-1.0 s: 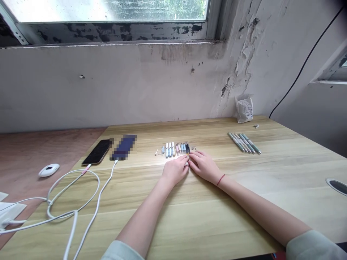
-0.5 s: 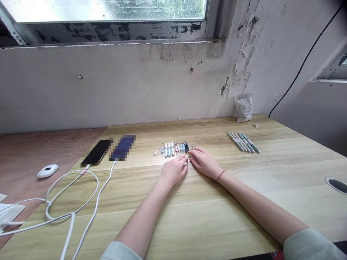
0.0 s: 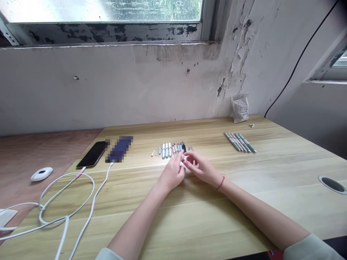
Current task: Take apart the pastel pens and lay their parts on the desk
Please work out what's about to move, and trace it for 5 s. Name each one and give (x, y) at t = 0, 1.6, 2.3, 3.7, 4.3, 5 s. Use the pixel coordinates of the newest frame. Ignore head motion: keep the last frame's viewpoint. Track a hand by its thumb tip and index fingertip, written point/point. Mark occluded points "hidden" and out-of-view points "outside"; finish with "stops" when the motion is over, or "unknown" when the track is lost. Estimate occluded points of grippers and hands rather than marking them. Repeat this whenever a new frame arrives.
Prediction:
white and pink pen barrel: (183, 160) (181, 157) (160, 145) (160, 145) (178, 137) (170, 148)
left hand: (183, 165)/(186, 152) (144, 146)/(145, 142) (156, 157)/(153, 158) (158, 145)/(161, 137) (173, 159)/(174, 149) (168, 157)/(171, 150)
right hand: (186, 163)/(183, 158) (181, 157)/(177, 161) (157, 146)/(158, 146) (159, 145)/(156, 148) (178, 141)/(177, 142) (171, 155)/(169, 157)

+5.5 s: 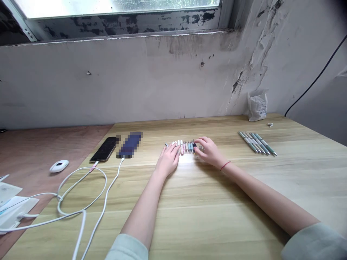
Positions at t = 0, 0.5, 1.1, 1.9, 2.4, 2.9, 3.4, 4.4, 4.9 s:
white and mint pen (barrel): (247, 142) (247, 142) (244, 137) (212, 155) (213, 167) (211, 166) (211, 165) (208, 164) (207, 164)
left hand: (179, 154)/(181, 146) (181, 154)/(183, 145) (200, 168)/(205, 166) (206, 166)/(208, 152) (206, 169)/(207, 168) (209, 169)/(204, 170) (210, 168)/(207, 172) (205, 166)/(204, 168) (207, 168)/(207, 166)
right hand: (196, 148)/(194, 145) (226, 150)/(223, 147) (248, 145)/(250, 144) (222, 158)/(221, 159) (215, 171)/(217, 177) (215, 169)/(215, 171) (218, 164)/(215, 169) (217, 165)/(214, 161) (217, 168)/(215, 160)

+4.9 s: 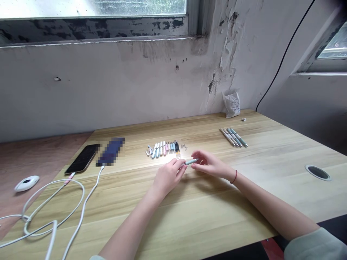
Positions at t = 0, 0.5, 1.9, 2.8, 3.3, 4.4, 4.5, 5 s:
white and mint pen (barrel): (184, 164) (184, 164) (176, 165) (182, 167) (180, 168) (180, 167) (178, 166) (179, 169)
black ink refill: hidden hidden (180, 153) (188, 163) (188, 160) (187, 161) stops
left hand: (185, 167)/(186, 165) (185, 167)/(185, 166) (187, 162)/(183, 155) (185, 167)/(190, 162) (185, 165)/(187, 169) (186, 165)/(189, 164) (185, 165)/(185, 168) (186, 165)/(180, 176)
right hand: (193, 166)/(192, 159) (194, 162)/(193, 163) (198, 157)/(196, 152) (194, 163)/(196, 170) (199, 162)/(194, 167) (194, 165)/(189, 166) (194, 164)/(191, 166) (197, 162)/(193, 166)

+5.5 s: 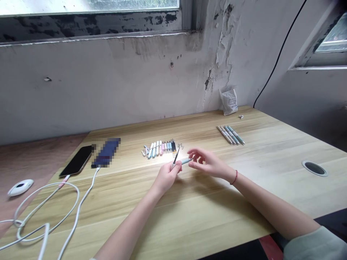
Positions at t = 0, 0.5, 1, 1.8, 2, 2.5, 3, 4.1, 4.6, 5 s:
white and mint pen (barrel): (172, 166) (173, 166) (173, 166) (173, 166) (175, 166) (178, 169) (178, 169) (175, 167) (160, 160) (158, 160)
mint green pen grip: (185, 161) (184, 161) (183, 159) (181, 157) (184, 159) (187, 163) (188, 162) (183, 158) (166, 150) (165, 151)
black ink refill: (177, 155) (176, 156) (174, 156) (175, 154) (178, 155) (183, 158) (183, 158) (178, 155) (159, 149) (155, 149)
left hand: (181, 162)/(180, 173) (181, 161)/(180, 172) (184, 161)/(184, 166) (181, 161)/(181, 168) (183, 163)/(181, 170) (185, 166)/(184, 173) (186, 166)/(187, 171) (183, 163)/(183, 168) (165, 155)/(166, 153) (166, 155)/(165, 154)
right hand: (190, 162)/(187, 158) (190, 163)/(187, 161) (187, 166)/(185, 165) (191, 158)/(190, 157) (194, 158)/(189, 157) (192, 161)/(196, 167) (194, 161)/(195, 164) (184, 164)/(186, 170) (181, 147)/(179, 149) (169, 160)/(162, 155)

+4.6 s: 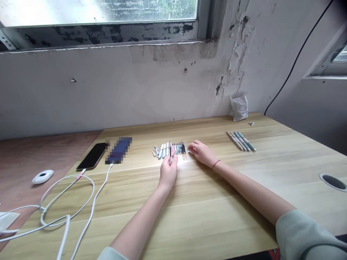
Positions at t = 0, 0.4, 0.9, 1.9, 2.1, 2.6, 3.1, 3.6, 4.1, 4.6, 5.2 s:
white and mint pen (barrel): (171, 160) (169, 160) (168, 160) (171, 160) (177, 162) (177, 161) (176, 161) (178, 163) (189, 156) (191, 157) (193, 154)
mint green pen grip: (177, 151) (177, 152) (183, 145) (178, 149) stops
black ink refill: (171, 149) (168, 149) (166, 149) (169, 149) (180, 151) (184, 149) stops
left hand: (177, 156)/(177, 154) (177, 156)/(176, 154) (173, 156)/(174, 156) (176, 158)/(178, 157) (182, 160)/(184, 156) (181, 162)/(183, 160) (181, 161)/(182, 159) (169, 152)/(174, 154) (184, 162)/(186, 161) (187, 163)/(189, 163) (189, 166)/(190, 162)
right hand: (191, 149)/(189, 151) (181, 161)/(173, 155) (184, 149)/(180, 145) (178, 151)/(177, 152) (177, 155)/(179, 159) (184, 146)/(185, 146) (182, 144)/(183, 147) (181, 170)/(177, 163) (193, 155)/(196, 144) (195, 155)/(195, 144) (198, 151)/(200, 141)

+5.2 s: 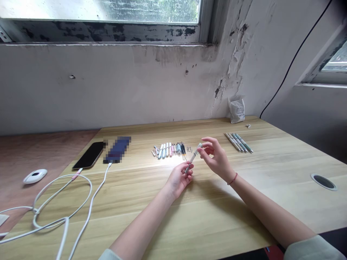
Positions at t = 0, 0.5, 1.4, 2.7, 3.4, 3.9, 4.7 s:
white and mint pen (barrel): (195, 154) (188, 152) (173, 144) (170, 147) stops
white pastel pen: (232, 142) (232, 142) (232, 142) (232, 142) (231, 139) (210, 137) (198, 165)
left hand: (190, 166)/(191, 162) (164, 150)/(165, 146) (156, 155)/(160, 150) (161, 158)/(162, 151) (148, 150)/(150, 144) (170, 154)/(173, 146) (195, 169)/(192, 168)
right hand: (200, 151)/(201, 141) (193, 156)/(191, 152) (175, 151)/(172, 149) (213, 148)/(211, 145) (234, 145)/(234, 143) (220, 143)/(217, 143) (199, 166)/(200, 172)

